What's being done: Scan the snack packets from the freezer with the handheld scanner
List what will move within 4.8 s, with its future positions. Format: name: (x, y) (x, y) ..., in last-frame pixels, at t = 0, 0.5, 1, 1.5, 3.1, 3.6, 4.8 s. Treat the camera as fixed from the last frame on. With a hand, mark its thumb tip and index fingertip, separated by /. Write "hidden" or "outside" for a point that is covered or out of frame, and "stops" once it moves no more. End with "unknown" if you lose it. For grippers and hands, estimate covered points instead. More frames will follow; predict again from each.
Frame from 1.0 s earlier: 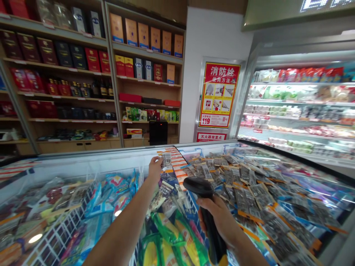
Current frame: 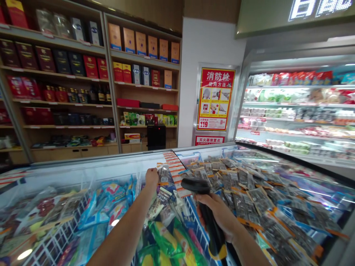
black and yellow handheld barcode scanner: (204, 206) (203, 210) (200, 215) (203, 216) (255, 203) (255, 202) (251, 206)
orange-edged clear snack packet: (163, 174) (162, 170) (160, 169) (161, 167) hidden (82, 207) (82, 207)
orange-edged clear snack packet: hidden hidden hidden hidden hidden (188, 179) (192, 169)
left hand: (157, 167)/(157, 170) (164, 165)/(162, 165) (163, 163)/(160, 163) (163, 163)/(160, 163) (95, 193)/(95, 186) (188, 176)/(183, 171) (190, 171)/(189, 170)
right hand: (196, 195)/(197, 205) (197, 199)/(198, 207) (191, 207)/(194, 224) (192, 205)/(196, 219) (243, 187)/(247, 199) (243, 186)/(248, 200) (238, 188)/(244, 208)

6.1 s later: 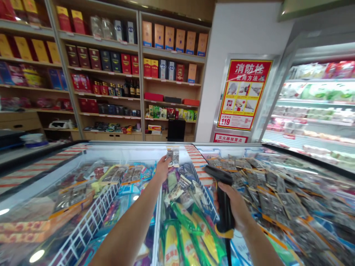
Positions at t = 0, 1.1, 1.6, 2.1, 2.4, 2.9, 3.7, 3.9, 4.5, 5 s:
black and yellow handheld barcode scanner: (223, 196) (285, 211) (295, 219) (225, 191) (213, 198) (214, 201) (219, 200) (221, 200) (218, 192) (221, 201)
orange-edged clear snack packet: (173, 157) (146, 172) stops
orange-edged clear snack packet: hidden hidden (227, 189) (177, 161) (175, 160) (175, 158) (174, 158) (176, 157) (180, 159) (180, 160)
left hand: (173, 157)/(171, 156) (183, 168)/(177, 163) (227, 195)/(224, 189) (178, 159)/(176, 158) (175, 158)/(174, 157) (174, 156)/(173, 155) (173, 156)/(172, 155) (175, 157)/(174, 155) (181, 158)/(178, 157) (180, 158)/(178, 157)
right hand: (218, 183)/(214, 186) (271, 190)/(275, 207) (277, 198)/(283, 217) (218, 179)/(220, 191) (205, 188)/(207, 202) (207, 191)/(207, 206) (213, 188)/(211, 198) (214, 188)/(214, 199) (211, 180)/(210, 187) (214, 189)/(211, 199)

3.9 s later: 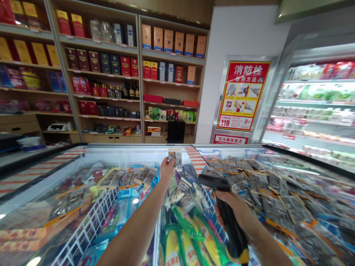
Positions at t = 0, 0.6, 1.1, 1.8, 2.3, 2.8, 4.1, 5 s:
black and yellow handheld barcode scanner: (222, 205) (219, 196) (222, 205) (221, 208) (229, 208) (229, 209) (271, 198) (256, 203)
orange-edged clear snack packet: (175, 160) (179, 162) (179, 162) (181, 162) (180, 162) (179, 161) (153, 174) (154, 177)
left hand: (175, 159)/(173, 157) (180, 160)/(178, 159) (180, 160)/(177, 159) (181, 160)/(179, 159) (181, 160)/(178, 159) (180, 160)/(177, 158) (152, 165)/(148, 158) (199, 171)/(195, 168)
right hand: (215, 191)/(215, 203) (211, 183)/(210, 191) (215, 193)/(212, 203) (210, 197)/(214, 214) (220, 196)/(221, 206) (218, 197)/(223, 214) (262, 181)/(261, 189) (249, 186)/(246, 193)

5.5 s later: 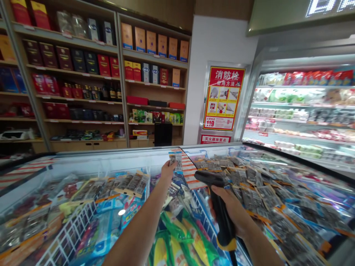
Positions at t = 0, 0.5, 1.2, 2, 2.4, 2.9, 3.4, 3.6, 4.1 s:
black and yellow handheld barcode scanner: (217, 200) (216, 207) (215, 208) (237, 194) (261, 191) (286, 204) (251, 197) (225, 198) (215, 207)
blue-edged clear snack packet: (176, 161) (176, 159) (175, 162) (168, 166) (141, 177) (136, 180) stops
orange-edged clear snack packet: hidden hidden hidden hidden hidden hidden (198, 167) (182, 164) (178, 161)
left hand: (179, 163)/(177, 161) (177, 162)/(176, 159) (179, 161)/(175, 162) (169, 164)/(164, 160) (140, 173)/(137, 166) (219, 177)/(213, 173) (195, 167)/(193, 167) (181, 164)/(180, 165) (177, 163)/(176, 164)
right hand: (212, 186)/(209, 193) (209, 194)/(208, 203) (209, 195)/(207, 206) (228, 180)/(230, 194) (251, 176)/(255, 185) (274, 184)/(273, 191) (241, 181)/(244, 192) (219, 184)/(219, 196) (207, 195)/(205, 203)

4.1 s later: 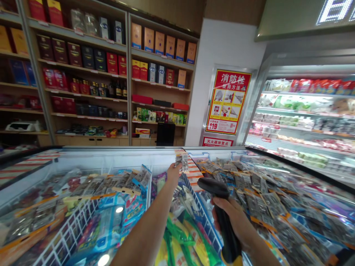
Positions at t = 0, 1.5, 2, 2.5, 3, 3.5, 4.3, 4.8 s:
black and yellow handheld barcode scanner: (221, 211) (251, 205) (270, 204) (260, 200) (257, 200) (218, 204) (220, 210) (220, 213)
orange-edged clear snack packet: (182, 162) (162, 163) (154, 187) stops
orange-edged clear snack packet: hidden hidden hidden hidden (207, 167) (177, 163) stops
left hand: (182, 164)/(180, 164) (160, 165)/(158, 157) (152, 170)/(153, 161) (206, 165)/(202, 162) (211, 170)/(209, 167) (178, 164)/(177, 164) stops
right hand: (213, 198)/(210, 206) (241, 189)/(244, 203) (258, 187)/(263, 198) (255, 186)/(253, 195) (250, 187)/(250, 197) (212, 193)/(212, 206) (213, 198)/(214, 216) (214, 197)/(210, 206)

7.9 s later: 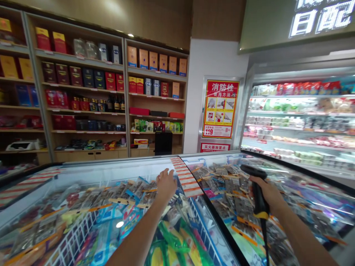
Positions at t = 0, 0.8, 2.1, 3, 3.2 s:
black and yellow handheld barcode scanner: (257, 191) (254, 187) (248, 189) (193, 199) (193, 201)
left hand: (174, 180)/(174, 171) (204, 178)/(207, 179) unknown
right hand: (248, 177)/(251, 183) (247, 175)/(247, 183) (241, 177)/(241, 187) (188, 192)/(190, 210) (188, 194)/(189, 210)

